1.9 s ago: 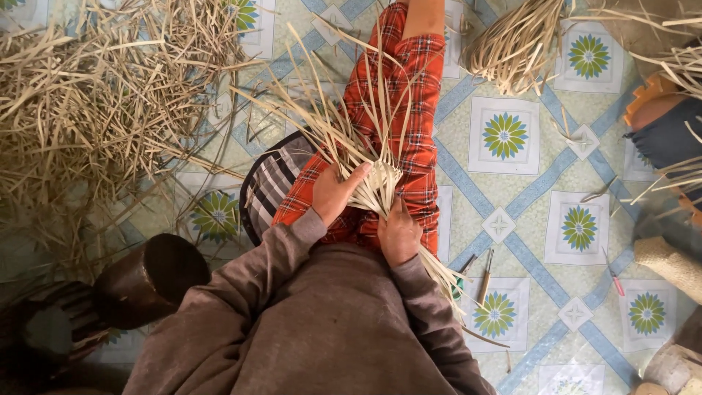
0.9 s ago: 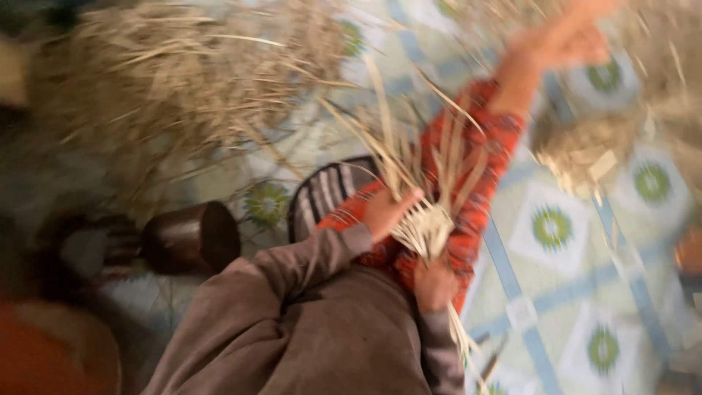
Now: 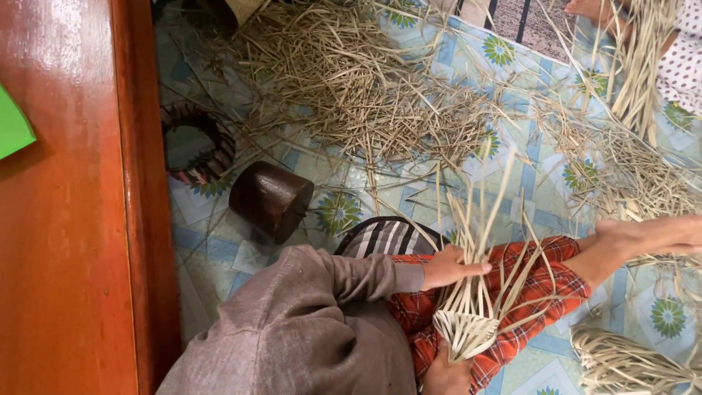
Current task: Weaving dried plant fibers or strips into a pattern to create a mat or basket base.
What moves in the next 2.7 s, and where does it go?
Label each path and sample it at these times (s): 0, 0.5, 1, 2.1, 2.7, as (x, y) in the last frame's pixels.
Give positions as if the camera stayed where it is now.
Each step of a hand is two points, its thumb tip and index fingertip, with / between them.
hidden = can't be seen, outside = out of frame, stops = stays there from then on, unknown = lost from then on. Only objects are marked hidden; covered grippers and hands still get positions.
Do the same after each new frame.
left hand: (485, 271)/(484, 271) (495, 238)/(499, 244) (490, 266)/(473, 261) (505, 316)/(476, 301) (508, 332)/(483, 319)
right hand: (604, 208)/(633, 227) (452, 343)/(464, 364) (482, 358)/(489, 347) (466, 342)/(482, 338) (470, 347)/(480, 340)

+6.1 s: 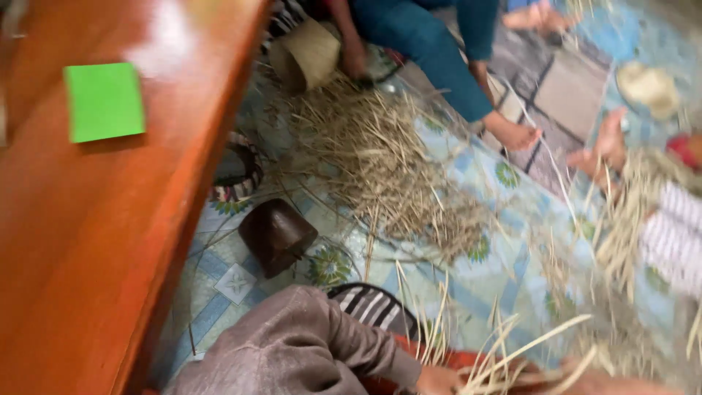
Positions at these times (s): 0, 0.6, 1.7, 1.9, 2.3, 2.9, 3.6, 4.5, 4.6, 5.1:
partly woven panel of dried strips: (480, 382) outside outside outside outside outside outside outside outside outside
left hand: outside (498, 388)/(476, 354) outside outside (463, 361)/(452, 371) outside outside outside outside (444, 369)/(411, 358)
right hand: (406, 379)/(446, 373) outside outside outside outside outside outside outside outside outside

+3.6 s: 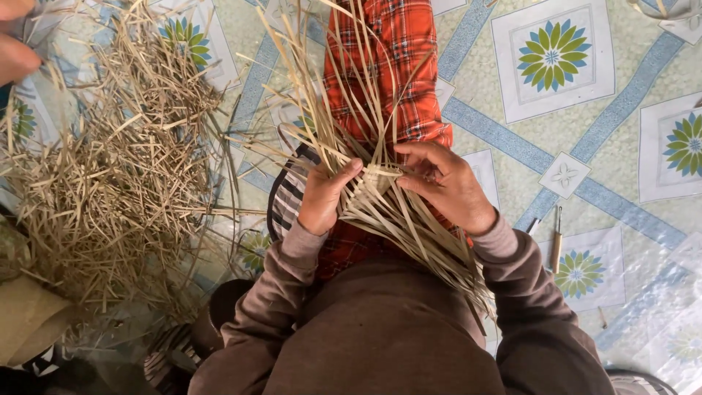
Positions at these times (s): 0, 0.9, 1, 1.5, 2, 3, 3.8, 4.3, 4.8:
partly woven panel of dried strips: (373, 189) (375, 194) (374, 193) (367, 190) (372, 198) (365, 196) (360, 203) stops
left hand: (361, 158)/(359, 159) (367, 178)/(366, 168) (368, 174)/(368, 164) (327, 176)/(322, 200) (373, 180)/(355, 191) (355, 185)/(359, 196) (359, 191)/(347, 215) (357, 195)/(343, 220) (369, 187)/(351, 212)
right hand: (400, 180)/(396, 148) (394, 172)/(392, 167) (387, 170)/(387, 159) (391, 170)/(392, 163) (377, 179)/(371, 168) (343, 174)/(354, 174) (342, 182)/(360, 182) (345, 174)/(354, 168) (356, 179)/(365, 181)

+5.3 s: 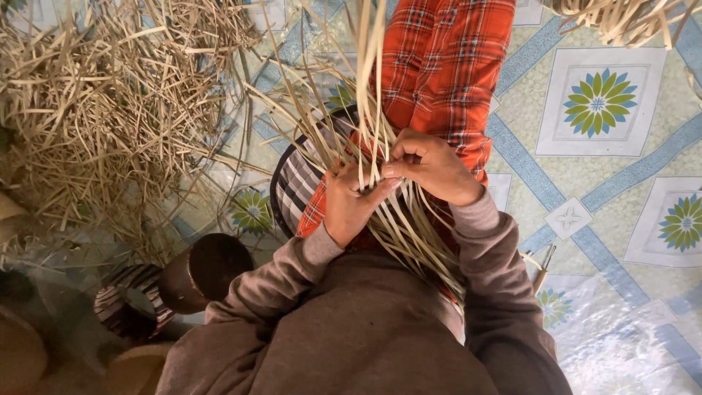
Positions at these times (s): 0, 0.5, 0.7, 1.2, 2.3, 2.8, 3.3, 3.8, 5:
partly woven panel of dried strips: (389, 194) (385, 191) (384, 189) (386, 192) (387, 192) (386, 189) (382, 186) stops
left hand: (396, 176)/(377, 197) (389, 182)/(377, 189) (394, 180)/(364, 203) (405, 176)/(379, 198) (408, 180)/(383, 194) (401, 172)/(383, 188) (395, 151)/(373, 175) (398, 145)/(390, 152) (383, 131)/(387, 152)
right hand: (384, 169)/(393, 168) (378, 163)/(390, 165) (388, 153)/(389, 162) (388, 168)/(389, 169) (395, 171)/(398, 168) (381, 158)/(391, 157) (399, 203)/(409, 193) (417, 185)/(414, 170) (409, 189)/(401, 186)

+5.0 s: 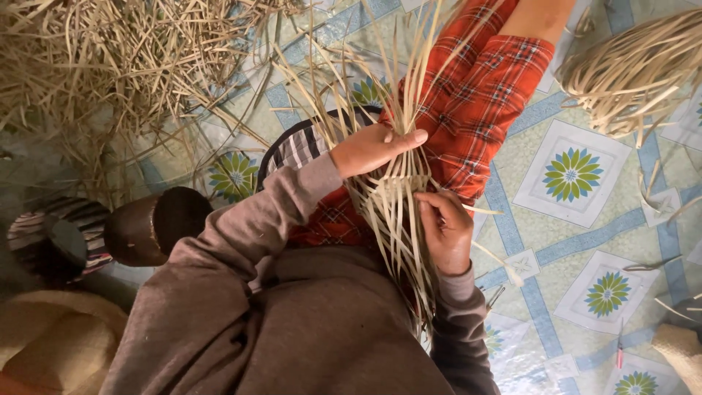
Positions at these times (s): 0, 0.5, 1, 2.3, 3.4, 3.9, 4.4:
partly woven panel of dried strips: (393, 187) (392, 186) (392, 188) (409, 194) (405, 191) (403, 191) (390, 195)
left hand: (418, 138)/(402, 160) (417, 157)/(384, 174) (415, 148)/(395, 170) (423, 172)/(415, 174) (399, 178)/(387, 178) (395, 187)/(383, 186) (369, 165)/(360, 167)
right hand: (421, 199)/(415, 195) (407, 198)/(402, 214) (399, 201)/(399, 213) (419, 202)/(418, 211) (390, 211)/(392, 204) (411, 204)/(408, 193) (408, 191)/(410, 186)

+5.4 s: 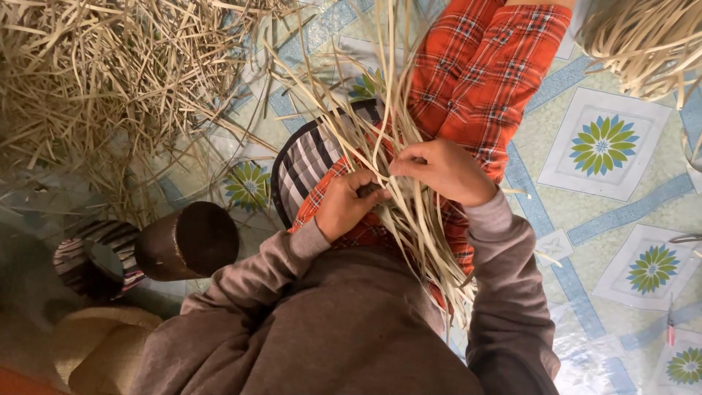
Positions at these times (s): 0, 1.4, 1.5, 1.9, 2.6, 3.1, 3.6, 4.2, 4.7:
left hand: (389, 194)/(379, 189) (382, 180)/(385, 175) (386, 187)/(385, 174) (383, 189)/(383, 174) (389, 187)/(382, 190) (383, 188)/(387, 184) (387, 178)/(387, 185) (383, 171)/(382, 185) (401, 161)/(381, 183)
right hand: (393, 166)/(396, 166) (388, 164)/(398, 161) (388, 161)/(397, 161) (384, 164)/(396, 165) (384, 157)/(398, 162) (387, 159)/(402, 165) (383, 161)/(399, 164) (390, 156)/(398, 147) (413, 156)/(405, 152)

